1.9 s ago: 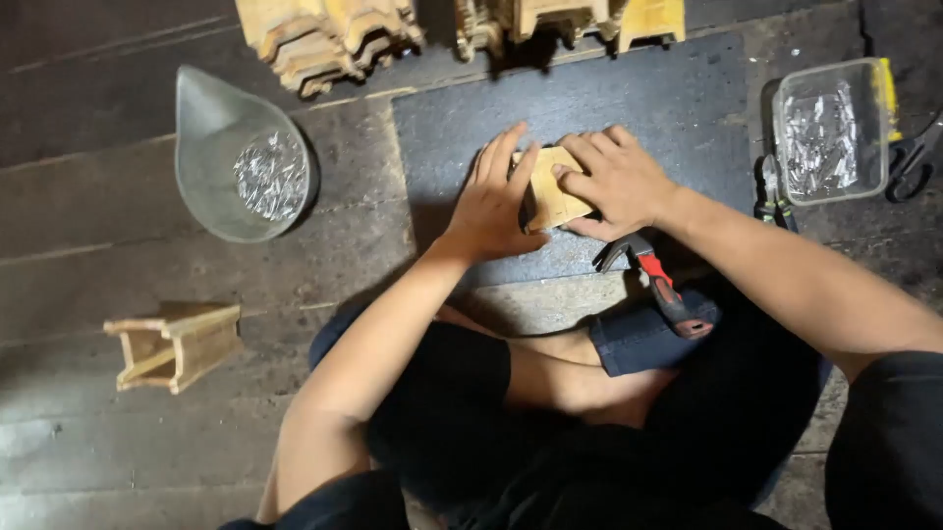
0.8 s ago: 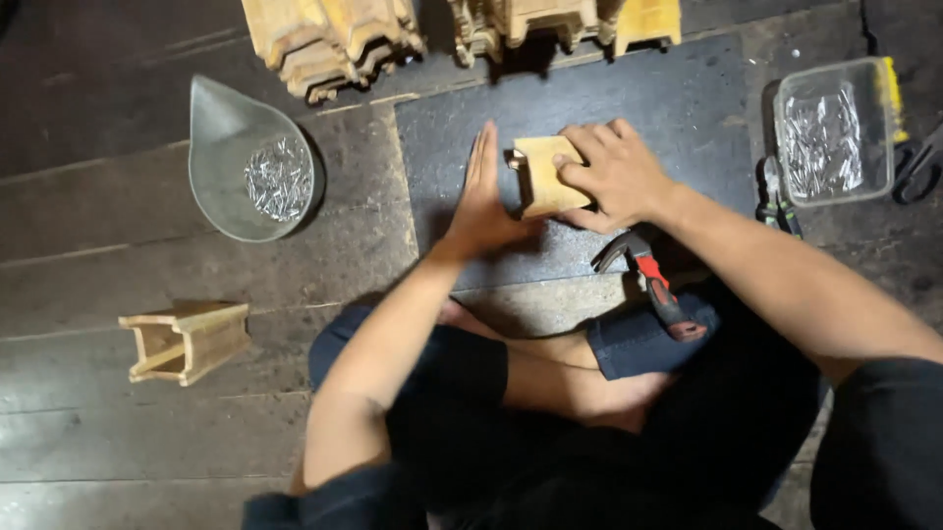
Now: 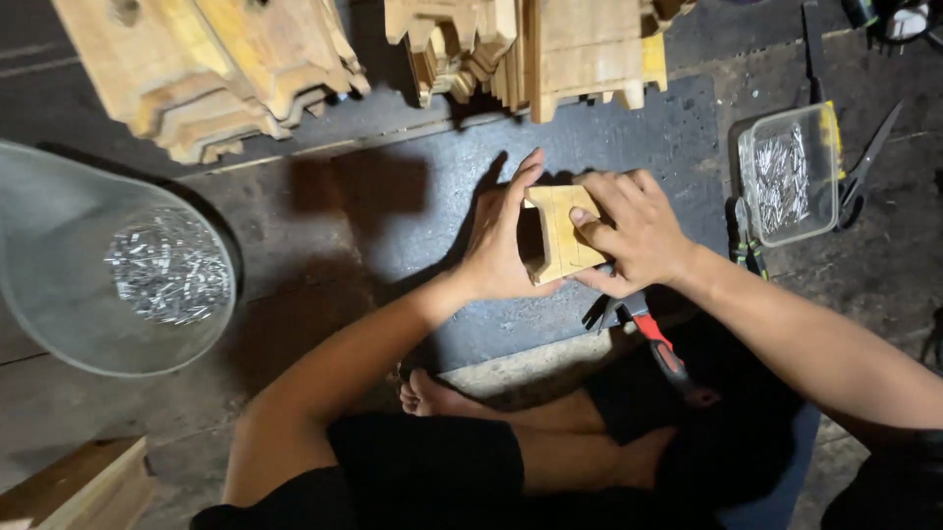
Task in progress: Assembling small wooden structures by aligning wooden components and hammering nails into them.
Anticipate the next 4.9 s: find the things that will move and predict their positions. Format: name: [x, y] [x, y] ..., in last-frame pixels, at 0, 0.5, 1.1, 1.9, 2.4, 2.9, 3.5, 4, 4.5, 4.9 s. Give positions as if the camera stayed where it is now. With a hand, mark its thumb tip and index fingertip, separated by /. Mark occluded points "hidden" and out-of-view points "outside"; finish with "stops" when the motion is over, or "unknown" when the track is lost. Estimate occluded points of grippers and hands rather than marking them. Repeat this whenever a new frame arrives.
tapered wooden box with keyhole cutout: [569, 230] [559, 236] [559, 230] [570, 235] [587, 231] [595, 227] [604, 231] [554, 228] [581, 260] [588, 262]
claw hammer with red and black handle: [653, 334] [653, 334] [653, 334] [653, 334] [653, 334] [653, 321] [689, 226] stops
left hand: [564, 282]/[538, 167] [559, 276]/[536, 189] [547, 300]/[531, 168] [531, 281]/[556, 204] [537, 281]/[574, 214] [544, 289]/[571, 221] [588, 318]/[546, 179] [530, 230]/[525, 168] [548, 232]/[573, 198] [545, 236]/[570, 205]
right hand: [573, 276]/[578, 223] [572, 269]/[574, 227] [553, 283]/[552, 188] [570, 288]/[585, 234] [593, 297]/[605, 228] [666, 368]/[660, 317] [668, 248]/[686, 230] [551, 290]/[557, 178] [569, 317]/[579, 218] [571, 315]/[585, 218]

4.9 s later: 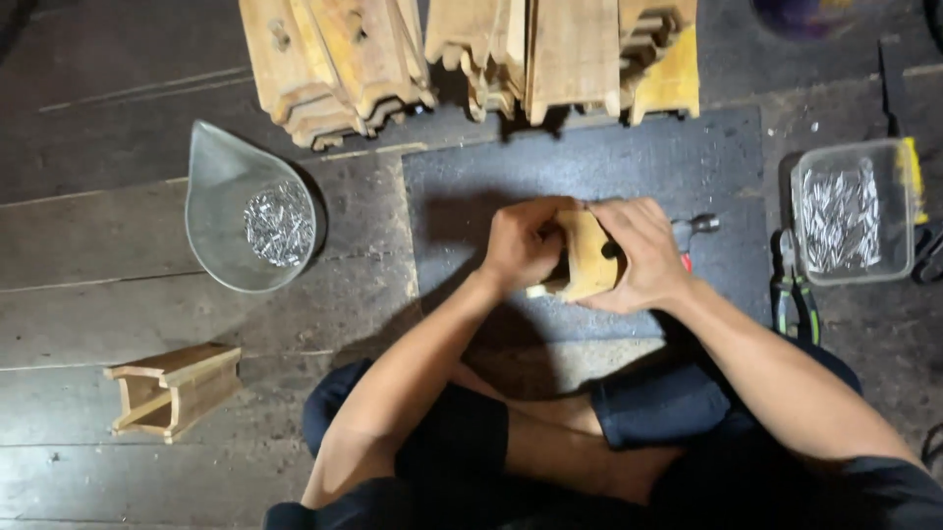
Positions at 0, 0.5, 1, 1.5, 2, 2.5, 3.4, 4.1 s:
tapered wooden box with keyhole cutout: [588, 255] [612, 214] [651, 195] [632, 187] [635, 186] [647, 188] [648, 181] [649, 179]
claw hammer with red and black handle: [687, 250] [687, 250] [687, 250] [687, 250] [687, 250] [801, 236] [676, 265] [736, 284]
left hand: [559, 230]/[580, 204] [635, 244]/[610, 147] [639, 197]/[632, 97] [595, 185]/[637, 144] [588, 192]/[625, 157] [590, 197]/[621, 164] [586, 195]/[611, 162] [595, 191]/[612, 161]
right hand: [563, 297]/[583, 211] [588, 243]/[609, 176] [610, 234]/[665, 171] [602, 218]/[657, 161] [659, 231]/[737, 174] [794, 295]/[830, 261] [667, 301]/[676, 287] [702, 314]/[743, 295]

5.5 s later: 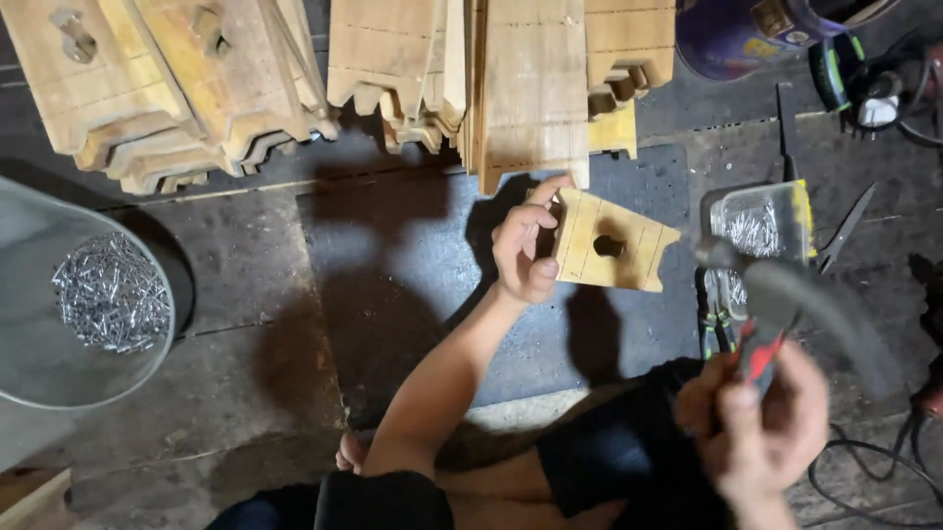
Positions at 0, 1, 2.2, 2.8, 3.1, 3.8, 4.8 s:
tapered wooden box with keyhole cutout: [610, 243] [611, 244] [606, 241] [620, 246] [621, 270] [523, 305] [539, 384]
claw hammer with red and black handle: [766, 339] [619, 332] [612, 327] [797, 399] [798, 409] [625, 325] [625, 325]
left hand: [549, 262]/[555, 222] [549, 263]/[550, 227] [557, 240]/[542, 197] [592, 290]/[561, 211] [607, 314]/[557, 246] [496, 359]/[483, 321] [586, 342]/[542, 333]
right hand: [737, 393]/[770, 344] [614, 374]/[630, 336] [612, 362]/[609, 337] [782, 430]/[802, 399] [791, 444]/[804, 408] [720, 328]/[722, 324] [801, 276]/[800, 277]

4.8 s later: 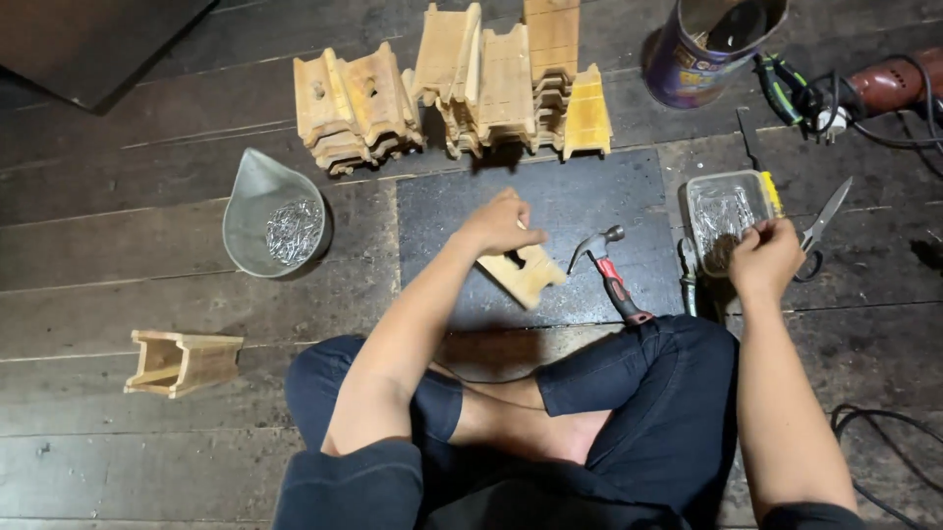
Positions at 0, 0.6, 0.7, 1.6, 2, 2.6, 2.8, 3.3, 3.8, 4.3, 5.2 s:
tapered wooden box with keyhole cutout: [522, 269] [519, 244] [525, 244] [537, 265] [528, 261] [524, 262] [523, 261] [524, 263] [518, 262] [528, 259] [515, 252]
claw hammer with red and black handle: [609, 271] [609, 271] [609, 271] [609, 271] [609, 271] [609, 271] [609, 271] [609, 271] [609, 271] [601, 254] [568, 291]
left hand: [550, 238]/[523, 234] [526, 294]/[505, 233] [519, 293]/[498, 232] [523, 295]/[502, 263] [518, 295]/[491, 270] [517, 295]/[486, 278] [517, 294]/[485, 278] [519, 298]/[487, 274] [499, 302]/[466, 250] [518, 295]/[522, 243] [512, 288]/[504, 229]
right hand: [758, 231]/[757, 232] [712, 224]/[713, 218] [676, 234]/[678, 231] [555, 280]/[553, 277] [536, 280]/[537, 282] [533, 285]/[535, 289] [533, 285]/[535, 288] [534, 286]/[535, 289] [533, 285]/[527, 289] [592, 274]/[615, 241] [558, 308]/[564, 277]

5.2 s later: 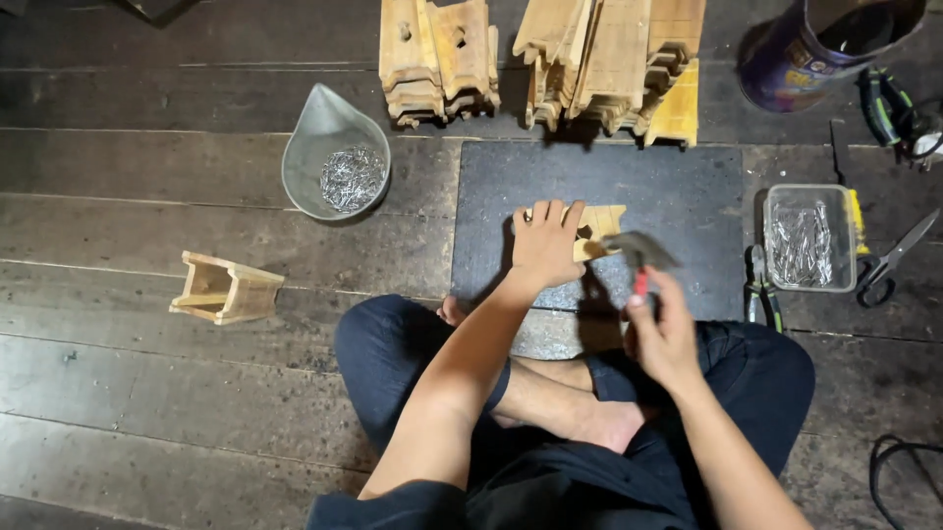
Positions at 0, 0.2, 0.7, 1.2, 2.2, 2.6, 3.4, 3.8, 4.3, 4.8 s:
tapered wooden box with keyhole cutout: [586, 231] [586, 231] [590, 230] [586, 228] [585, 223] [584, 233] [587, 267] [583, 261] stops
claw hammer with red and black handle: [641, 277] [644, 271] [662, 285] [621, 274] [654, 286] [726, 328] [627, 239] [631, 246] [636, 253] [636, 242]
left hand: [577, 266]/[578, 205] [577, 266]/[579, 205] [578, 263]/[577, 207] [577, 267]/[577, 205] [575, 265]/[575, 205] [569, 271]/[578, 206] [571, 266]/[554, 239] stops
right hand: [639, 291]/[647, 261] [640, 288]/[649, 261] [649, 310]/[675, 281] [626, 290]/[630, 272] [651, 309]/[654, 293] [694, 355]/[713, 334] [633, 250]/[622, 232] [644, 245]/[637, 246] [653, 249]/[644, 252] [656, 237]/[640, 226]

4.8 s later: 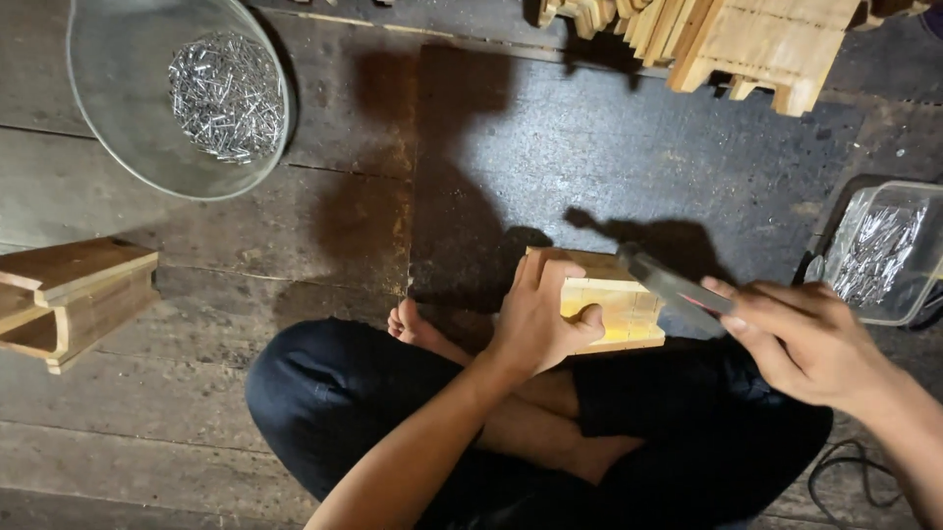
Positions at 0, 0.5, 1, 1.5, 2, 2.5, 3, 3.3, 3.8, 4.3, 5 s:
tapered wooden box with keyhole cutout: [604, 305] [592, 306] [595, 302] [560, 277] [570, 280] [573, 276] [570, 294] [572, 296] [572, 298] [567, 298] [564, 299]
claw hammer with red and black handle: [693, 297] [681, 252] [669, 271] stops
pliers with green and black handles: [813, 274] [813, 274] [799, 286] [811, 279] [670, 293] [589, 290] [631, 304] [627, 314] [626, 329] [625, 330] [625, 314]
left hand: [587, 311]/[573, 275] [575, 293]/[577, 251] [555, 287]/[564, 265] [512, 244]/[500, 209] [529, 245]/[526, 232] [534, 249]/[535, 241] [533, 264]/[535, 256] [533, 264]/[537, 257] [532, 269]/[536, 260] stops
right hand: [732, 320]/[710, 290] [689, 294]/[684, 268] [762, 336]/[804, 333] [802, 342]/[823, 303] [736, 363]/[733, 324] [567, 379]/[624, 330] [641, 403]/[652, 388] [659, 421]/[641, 385] [654, 427]/[649, 422] [638, 427]/[646, 424] [641, 405]/[648, 395]

